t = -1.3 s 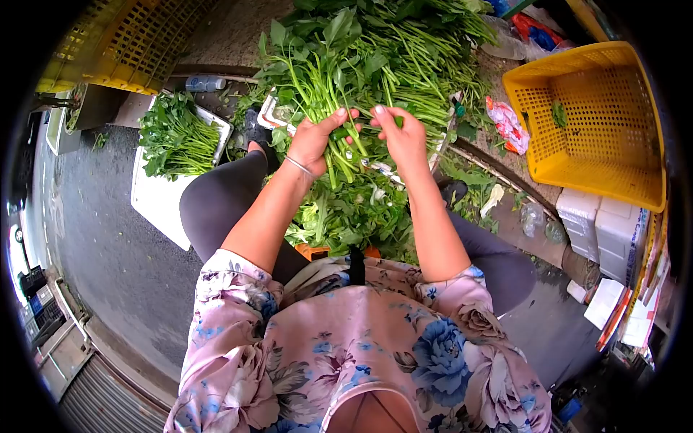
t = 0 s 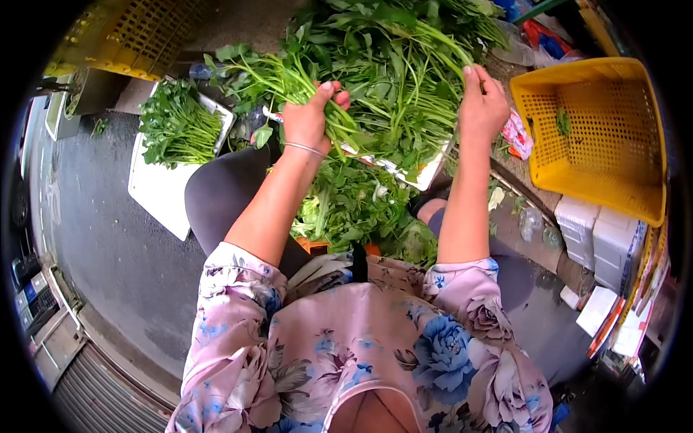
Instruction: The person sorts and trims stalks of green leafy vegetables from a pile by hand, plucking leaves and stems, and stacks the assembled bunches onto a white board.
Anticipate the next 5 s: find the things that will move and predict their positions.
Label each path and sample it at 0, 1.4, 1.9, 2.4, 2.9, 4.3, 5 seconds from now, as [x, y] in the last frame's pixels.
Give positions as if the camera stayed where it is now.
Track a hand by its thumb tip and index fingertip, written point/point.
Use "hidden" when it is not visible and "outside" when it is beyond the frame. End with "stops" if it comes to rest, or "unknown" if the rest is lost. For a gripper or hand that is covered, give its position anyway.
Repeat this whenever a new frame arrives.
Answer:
bunch of water spinach: [298, 89] [317, 99] [320, 99] [321, 100] [308, 96] [341, 100] [338, 106]
leafy water spinach stalk: [433, 39] [358, 86] hidden hidden hidden hidden hidden
left hand: [330, 86]/[324, 86] [345, 105]/[341, 106] [345, 117]/[338, 114] [339, 112]/[343, 112] [329, 110]/[330, 111] [366, 112]/[366, 111] [365, 122]/[366, 119]
right hand: [456, 77]/[457, 78] [359, 115]/[369, 113] [359, 114]/[356, 111] [349, 118]/[348, 125] [352, 196]/[360, 193] [369, 117]/[373, 103] [366, 118]/[365, 107]

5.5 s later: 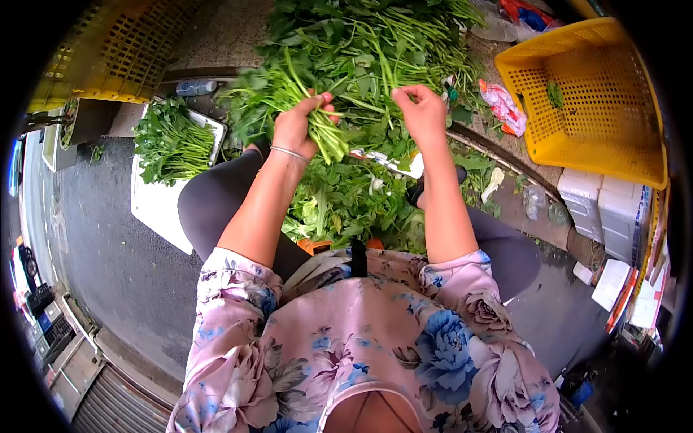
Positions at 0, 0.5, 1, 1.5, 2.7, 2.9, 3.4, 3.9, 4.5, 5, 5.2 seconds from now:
bunch of water spinach: [290, 97] [305, 100] [275, 91] [291, 99] [226, 92] [253, 99] [263, 94] [280, 91] [285, 86] [309, 93] [312, 98]
thin green stalk: [384, 71] [376, 72] [450, 82] [307, 88] hidden hidden hidden hidden hidden hidden hidden
few leafy water spinach stalks: hidden hidden hidden hidden hidden hidden [438, 39] [389, 65] [333, 95] [349, 129] [347, 128]
left hand: [318, 97]/[315, 92] [338, 111]/[339, 112] [308, 91]/[311, 89] [315, 104]/[323, 102] [261, 90]/[261, 86] [269, 88]/[277, 82] [289, 86]/[297, 82] [310, 85]/[318, 81] [320, 85]/[316, 81] [327, 112]/[336, 97] [334, 114]/[338, 100]
right hand: [394, 92]/[398, 93] [383, 92]/[392, 89] [436, 95]/[444, 95] [330, 119]/[332, 113] [399, 115]/[410, 92] [402, 65]/[405, 53] [439, 96]/[437, 100] [405, 117]/[399, 119] [375, 148]/[384, 130] [365, 150]/[348, 144] [339, 131]/[333, 112]

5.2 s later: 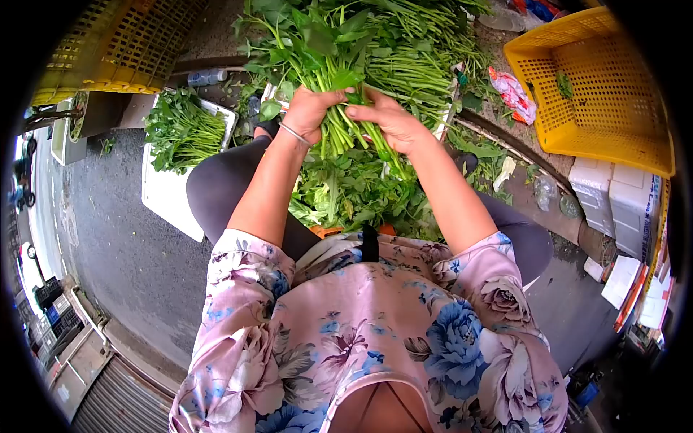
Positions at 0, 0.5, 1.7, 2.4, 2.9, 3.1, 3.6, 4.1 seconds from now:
bunch of water spinach: [323, 78] [287, 72] [256, 74] [308, 72] [327, 79] [307, 69] [233, 86] [247, 86]
few leafy water spinach stalks: [357, 106] [333, 103] hidden hidden hidden hidden hidden hidden
curved green stalk with leaf: hidden hidden hidden [380, 53] [356, 86] hidden hidden hidden
left hand: [345, 93]/[348, 81] [318, 81]/[313, 77] [294, 70]/[289, 64] [345, 82]/[345, 77] [360, 97]/[358, 90] [348, 90]/[339, 82] [266, 75]/[259, 71] [280, 75]/[279, 72]
right hand: [349, 108]/[344, 92] [375, 152]/[377, 147] [376, 72]/[379, 84] [387, 88]/[387, 90] [362, 106]/[367, 120] [365, 98]/[366, 114] [407, 47]/[402, 42] [439, 66]/[445, 57]

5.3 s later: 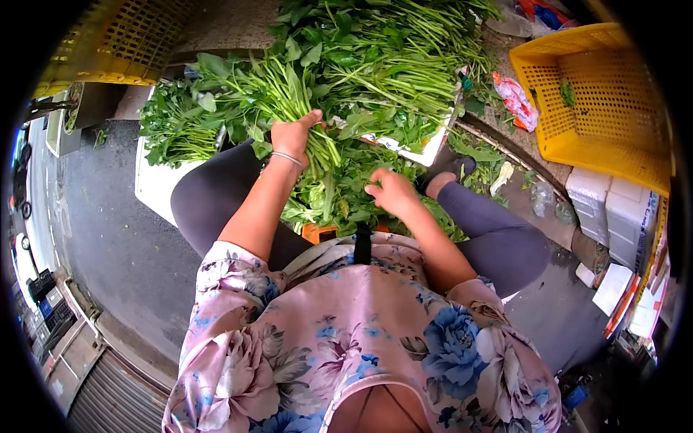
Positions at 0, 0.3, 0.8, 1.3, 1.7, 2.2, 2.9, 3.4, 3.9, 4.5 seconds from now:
bunch of water spinach: [281, 100] [273, 99] [196, 103] [173, 90] [178, 73] [298, 63] [204, 72] [324, 89] [331, 83] [278, 76]
thin green stalk: hidden hidden hidden hidden hidden hidden [468, 108] [365, 72] hidden hidden
left hand: [320, 113]/[314, 110] [303, 97]/[307, 98] [192, 90]/[203, 80] [165, 102]/[173, 65] [188, 125]/[195, 63] [286, 152]/[314, 102] [206, 70]/[218, 47] [365, 116]/[367, 99] [347, 115]/[354, 114] [306, 71]/[311, 64]
right hand: [367, 188]/[374, 180] [379, 69]/[376, 57] [391, 39]/[397, 34] [382, 73]/[399, 50] [372, 113]/[395, 78] [354, 24]/outside [442, 81]/[446, 77] [362, 38]/[357, 61] [473, 29]/[452, 44] [429, 46]/[429, 51]

